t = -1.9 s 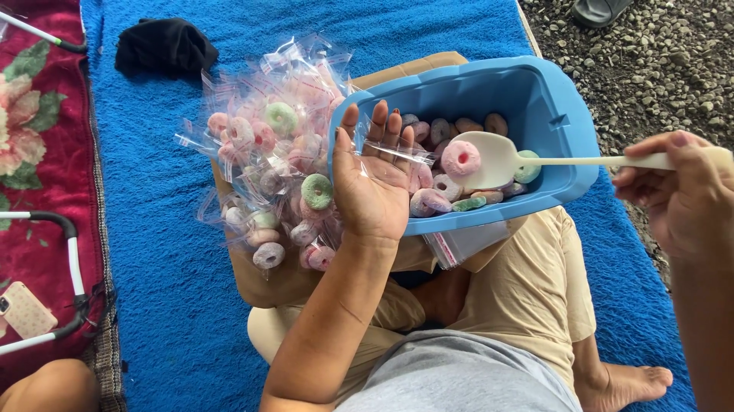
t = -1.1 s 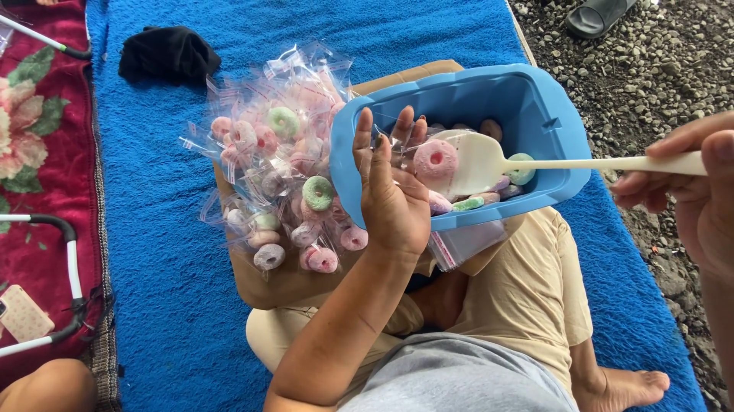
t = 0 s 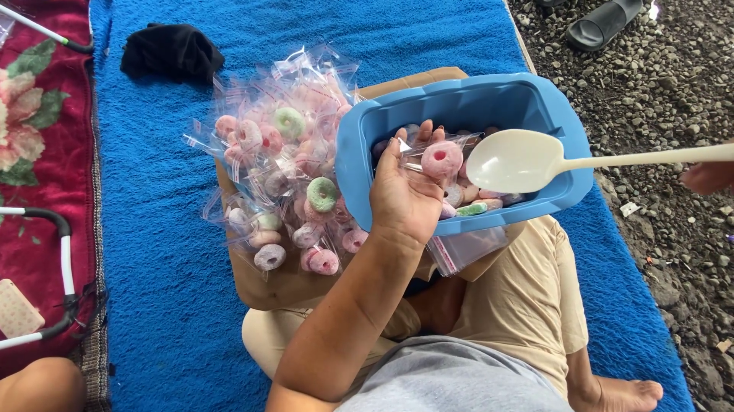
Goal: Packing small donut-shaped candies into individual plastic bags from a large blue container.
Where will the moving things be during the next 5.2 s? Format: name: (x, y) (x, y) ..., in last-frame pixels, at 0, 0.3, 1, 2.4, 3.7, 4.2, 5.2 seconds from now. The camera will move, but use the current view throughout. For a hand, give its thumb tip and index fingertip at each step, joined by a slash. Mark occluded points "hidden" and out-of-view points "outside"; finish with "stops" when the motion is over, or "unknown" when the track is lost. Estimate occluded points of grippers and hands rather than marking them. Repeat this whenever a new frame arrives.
white plastic spoon: (568, 163) (572, 161) (574, 171) (576, 186) (506, 184) stops
small clear plastic bag: (438, 156) (438, 154) (411, 157) (425, 150) (431, 282) (397, 329) (432, 311)
pink ring candy: (442, 159) (428, 154) (397, 159) (408, 150) (417, 271) (388, 323) (424, 315)
pink ring candy: hidden hidden hidden (490, 176) (492, 196) stops
left hand: (390, 138)/(400, 129) (399, 138)/(402, 124) (371, 139)/(384, 122) (378, 133)/(389, 115) (403, 258)/(420, 208) (375, 305)/(384, 283) (418, 315)/(417, 308)

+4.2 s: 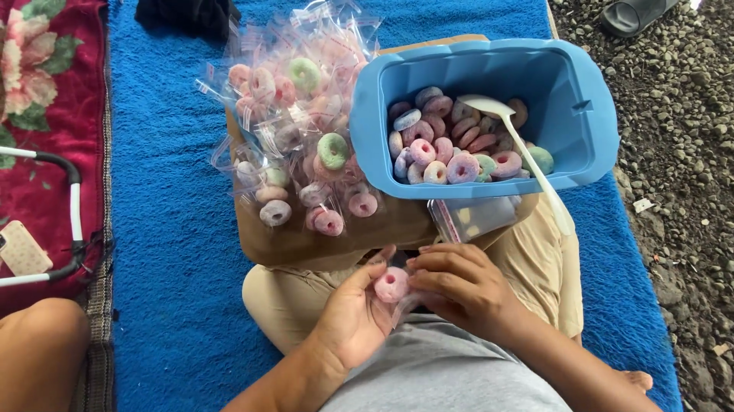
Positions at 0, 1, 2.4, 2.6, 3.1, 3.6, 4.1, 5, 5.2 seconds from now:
small clear plastic bag: (400, 290) (437, 272) (324, 80) stops
pink ring candy: (391, 284) (428, 277) (323, 85) stops
small clear plastic bag: hidden hidden hidden hidden hidden (487, 235) (483, 267) (469, 282) (467, 281)
left hand: (379, 269)/(389, 249) (422, 278)/(422, 271) (332, 142)/(312, 119) (450, 255)/(448, 242) (481, 286)/(486, 249) (485, 285)/(489, 256) (468, 262)/(465, 255) (484, 340)/(477, 248) (487, 330)/(493, 262)
right hand: (419, 299)/(413, 280) (437, 286)/(443, 271) (518, 249)/(517, 235) (467, 233)/(474, 209) (480, 216)/(479, 203) (504, 239)/(504, 238) (497, 254)/(470, 257) (493, 281)/(506, 270) (481, 282)/(484, 263)

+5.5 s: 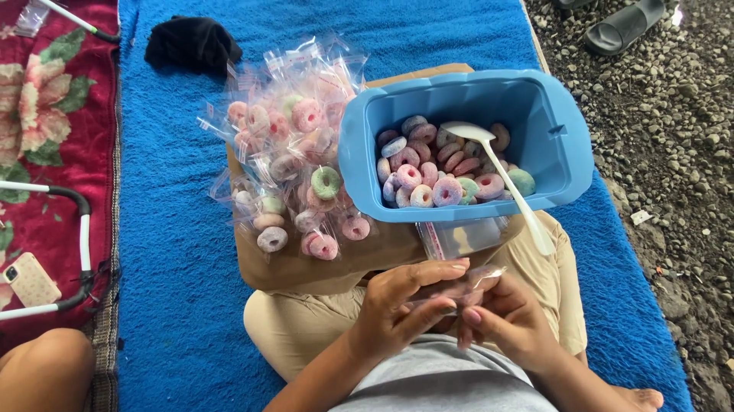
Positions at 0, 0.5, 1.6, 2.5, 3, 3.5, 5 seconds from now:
white plastic spoon: (503, 175) (503, 175) (503, 175) (487, 123) (504, 125) (485, 123) (543, 195)
small clear plastic bag: (456, 288) (468, 275) (399, 143) (386, 147) (386, 147) (362, 153) (413, 175)
left hand: (453, 309)/(458, 271) (419, 279)/(417, 230) (360, 120)/(364, 94) (336, 134)/(347, 105) (338, 134)/(350, 104) (311, 142)/(322, 109) (370, 162)/(359, 123)
right hand: (473, 316)/(471, 302) (484, 363)/(454, 292) (552, 229)/(568, 188) (547, 132)/(528, 128) (582, 117)/(558, 121) (541, 99)/(516, 108) (710, 213)/(646, 190)

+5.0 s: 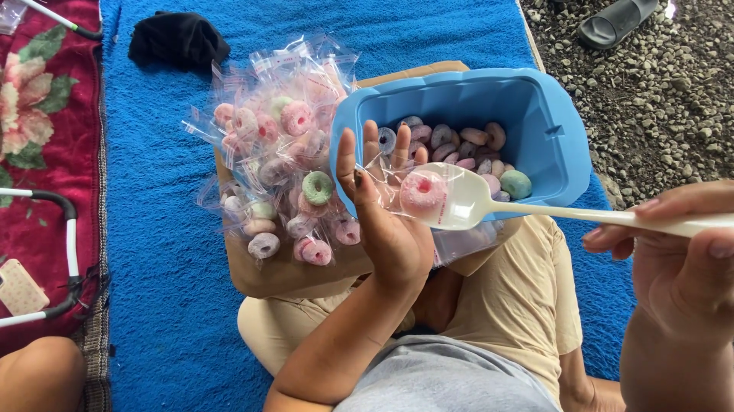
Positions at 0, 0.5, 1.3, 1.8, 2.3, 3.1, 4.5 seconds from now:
white plastic spoon: (545, 211) (557, 211) (546, 222) (514, 301) (482, 332) (513, 324) (503, 173)
small clear plastic bag: (407, 189) (419, 179) (397, 217) (374, 259) (372, 277) (379, 274) (375, 280)
pink ring candy: (423, 192) (436, 181) (410, 223) (381, 268) (375, 291) (387, 282) (372, 282)
left hand: (361, 176)/(349, 133) (390, 167)/(351, 131) (400, 224)/(327, 157) (367, 275)/(327, 216) (372, 289)/(345, 233) (376, 283)/(356, 243) (365, 276)/(360, 246)
right hand: (724, 239)/(654, 207) (717, 274)/(664, 225) (681, 210)/(619, 220) outside/(585, 346) (516, 405)/(513, 358) (606, 395)/(570, 337) (562, 226)/(557, 214)

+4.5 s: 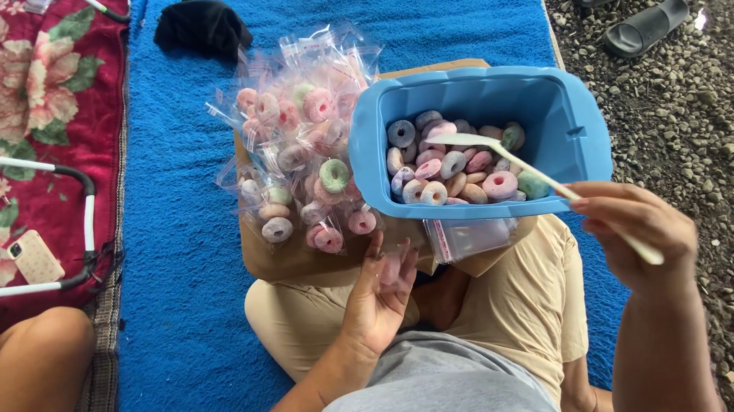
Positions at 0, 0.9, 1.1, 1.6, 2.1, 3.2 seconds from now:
small clear plastic bag: (392, 268) (401, 277) (422, 288) (423, 310) (426, 290) (328, 111)
pink ring candy: (390, 269) (397, 273) (413, 283) (417, 301) (424, 297) (327, 120)
left hand: (382, 263)/(378, 235) (389, 262)/(403, 228) (408, 274)/(420, 236) (413, 279)/(431, 252) (422, 308)/(416, 267) (313, 104)/(282, 90)
right hand: (585, 224)/(581, 211) (524, 297)/(529, 287) (454, 288)/(448, 266) (456, 301)/(446, 278) (458, 302)/(451, 282) (483, 252)/(480, 239)

